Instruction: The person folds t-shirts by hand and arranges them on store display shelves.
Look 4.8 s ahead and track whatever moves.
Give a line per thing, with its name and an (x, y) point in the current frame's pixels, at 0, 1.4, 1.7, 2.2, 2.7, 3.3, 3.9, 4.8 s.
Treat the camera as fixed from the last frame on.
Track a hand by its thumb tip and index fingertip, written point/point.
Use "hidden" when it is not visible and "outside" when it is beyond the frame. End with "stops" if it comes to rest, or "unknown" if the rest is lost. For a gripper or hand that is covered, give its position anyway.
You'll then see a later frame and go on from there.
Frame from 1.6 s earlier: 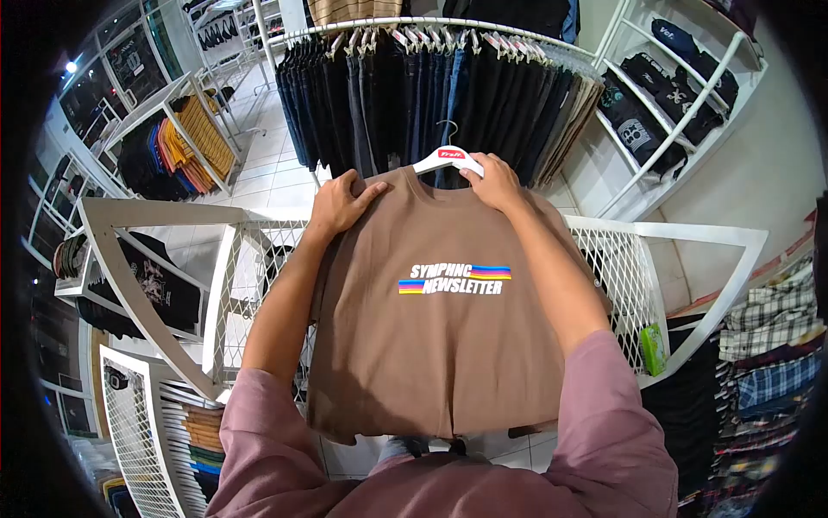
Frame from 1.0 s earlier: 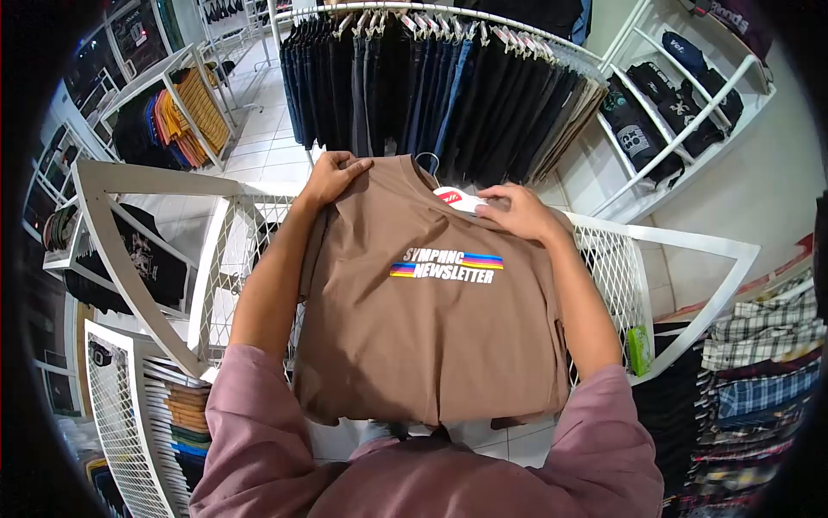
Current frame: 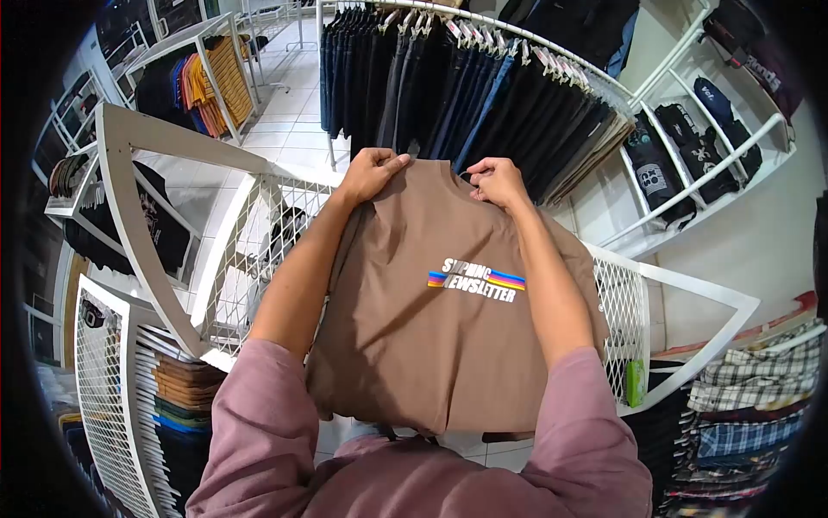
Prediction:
brown printed t-shirt: (446, 300) (442, 307) (444, 300) (442, 304) (445, 312) (444, 335) (445, 349) (450, 365)
left hand: (408, 156)/(401, 171) (396, 158)/(385, 150) (426, 349)/(417, 322) (445, 407)/(433, 374) (449, 409)/(424, 391) (422, 462)/(396, 463) (455, 495)/(449, 489) (382, 460)/(382, 450)
right hand: (474, 178)/(469, 173) (539, 232)/(548, 223) (574, 261)/(586, 257) (577, 257)/(576, 262) (523, 265)/(529, 268) (552, 343)/(553, 328) (453, 488)/(469, 474) (536, 494)/(546, 475)

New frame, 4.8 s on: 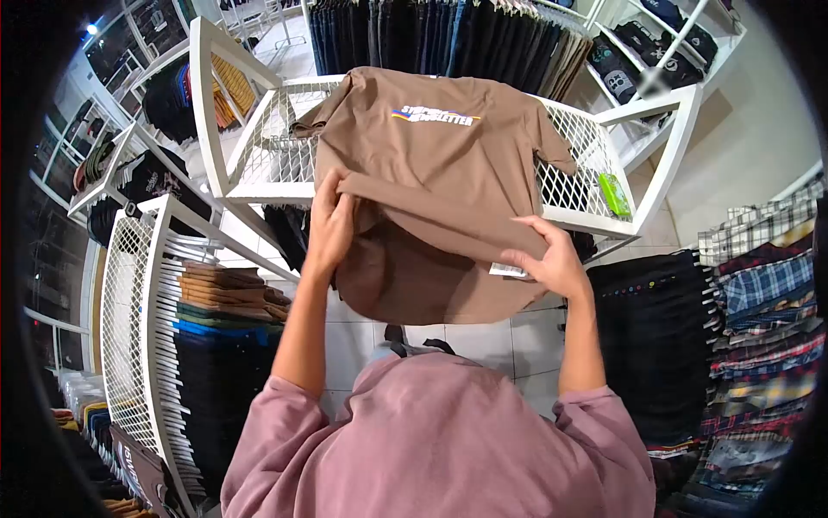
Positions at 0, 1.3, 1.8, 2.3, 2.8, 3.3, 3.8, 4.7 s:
brown printed t-shirt: (430, 188) (430, 158) (422, 159) (424, 151) stops
white hanger with red label: hidden (438, 205) (430, 228) (432, 213) (322, 235) (220, 280) (197, 263) (195, 263)
left hand: (354, 189)/(354, 182) (378, 193)/(379, 168) (431, 250)/(407, 246) (413, 248)/(401, 240) (323, 268)/(328, 261) (216, 293)/(197, 278) (224, 289)/(215, 273) (217, 278)/(217, 271)
right hand: (512, 240)/(521, 230) (469, 312)/(474, 278) (470, 366)/(455, 334) (453, 356)/(440, 316) (400, 286)/(402, 266) (308, 285)/(296, 271) (254, 278)/(249, 267) (225, 268)/(223, 261)

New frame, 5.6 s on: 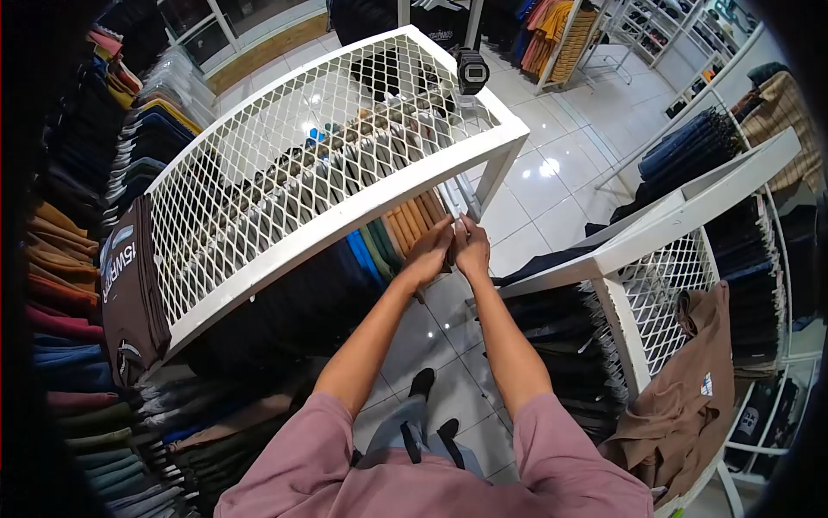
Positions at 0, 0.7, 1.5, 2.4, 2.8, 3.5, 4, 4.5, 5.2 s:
brown printed t-shirt: (679, 401) (679, 401) (668, 440) (674, 453) (660, 406) (700, 459) (603, 510) (582, 498) outside
left hand: (451, 228)/(449, 217) (585, 423)/(592, 406) (647, 381)/(640, 377) (677, 406)/(679, 392) (716, 314)/(720, 299) (773, 384)/(789, 363) outside (326, 387)/(354, 351) unknown
right hand: (458, 223)/(462, 212) (593, 453)/(608, 442) outside (683, 503)/(685, 503) (721, 412)/(724, 413) (755, 460)/(751, 458) unknown

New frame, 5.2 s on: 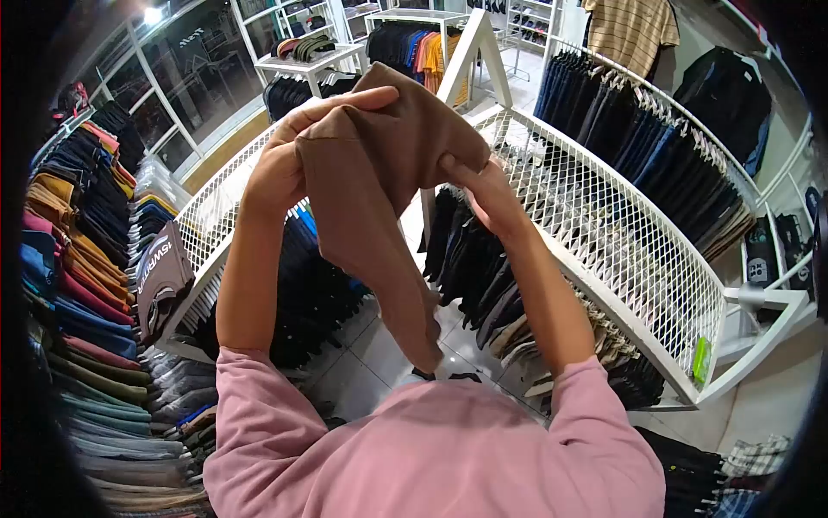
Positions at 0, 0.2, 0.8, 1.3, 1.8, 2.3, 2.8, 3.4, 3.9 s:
brown printed t-shirt: (382, 181) (363, 182) (458, 187) (508, 155) (534, 191) (571, 255) (622, 197) (597, 233) (576, 251)
left hand: (342, 127)/(384, 97) (261, 125)/(294, 91) (465, 88)/(466, 85) outside outside (420, 74)/(420, 64) (561, 6)/(556, 1) (536, 100)/(538, 102) (487, 141)/(503, 126)
right hand: (441, 161)/(440, 140) (422, 115)/(418, 106) (491, 194)/(502, 183) (535, 271)/(544, 261) (670, 327)/(668, 322) (730, 372)/(725, 367) (776, 269)/(769, 272) (709, 280)/(711, 282) (696, 303)/(702, 296)

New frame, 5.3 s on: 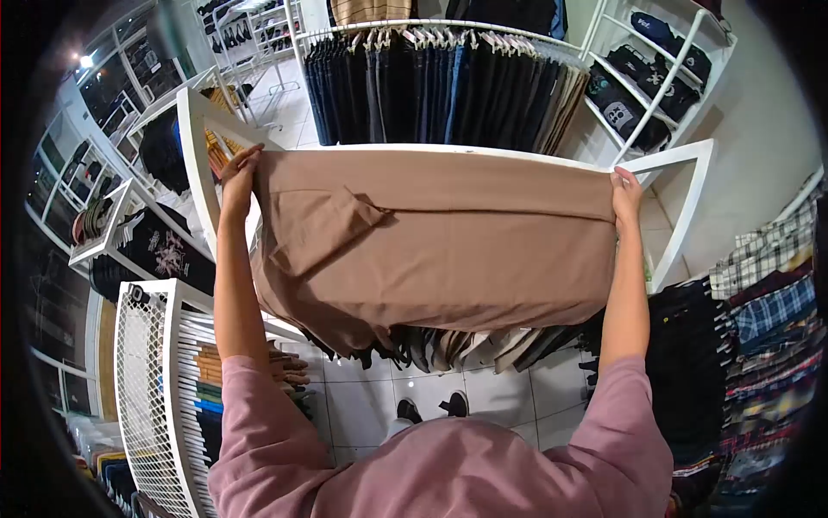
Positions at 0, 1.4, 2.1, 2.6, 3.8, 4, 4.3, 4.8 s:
brown printed t-shirt: (433, 240) (421, 253) (418, 255) (417, 260) (399, 270) (397, 270) (407, 269) (395, 297)
left hand: (256, 155)/(261, 145) (303, 187)/(297, 184) (327, 221)/(313, 200) (285, 304)/(292, 301) (277, 290)/(284, 287) (276, 289)/(282, 285) (299, 310)/(298, 304) (314, 399)/(317, 379)
right hand: (613, 174)/(614, 168) (381, 201)/(389, 196) (367, 231)/(391, 198) (443, 328)/(442, 316) (402, 323)/(399, 303) (402, 323)/(400, 302) (402, 325)/(400, 302) (404, 354)/(394, 320)

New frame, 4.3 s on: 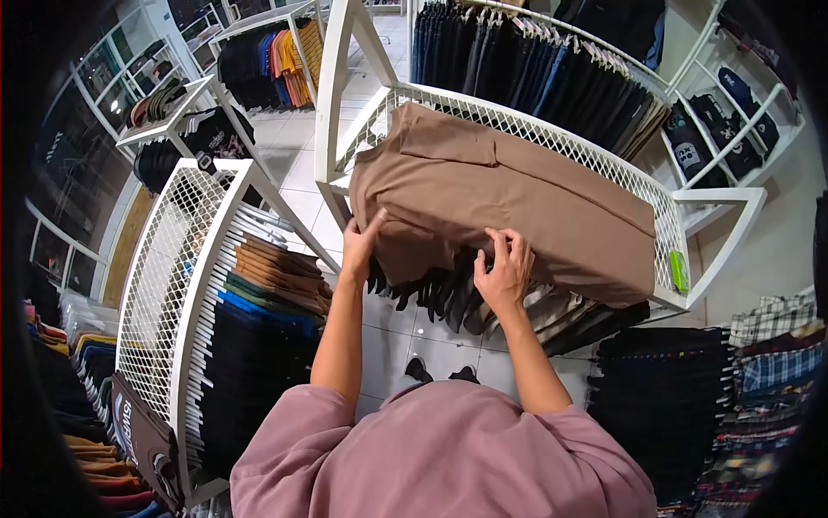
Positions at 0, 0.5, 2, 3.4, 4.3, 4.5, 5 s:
brown printed t-shirt: (498, 207) (494, 218) (550, 199) (509, 186) (574, 210) (560, 207) (537, 189)
left hand: (385, 214)/(379, 213) (385, 294)/(388, 279) (459, 113)/(448, 110) (404, 183)/(385, 151) (637, 291)/(643, 274) (651, 292)/(655, 281) (617, 206)/(615, 207)
right hand: (483, 253)/(490, 230) (473, 283)/(481, 244) (649, 236)/(659, 236) (485, 172)/(478, 156) (662, 230)/(662, 225) (650, 204)/(650, 200) (656, 158)/(647, 156)

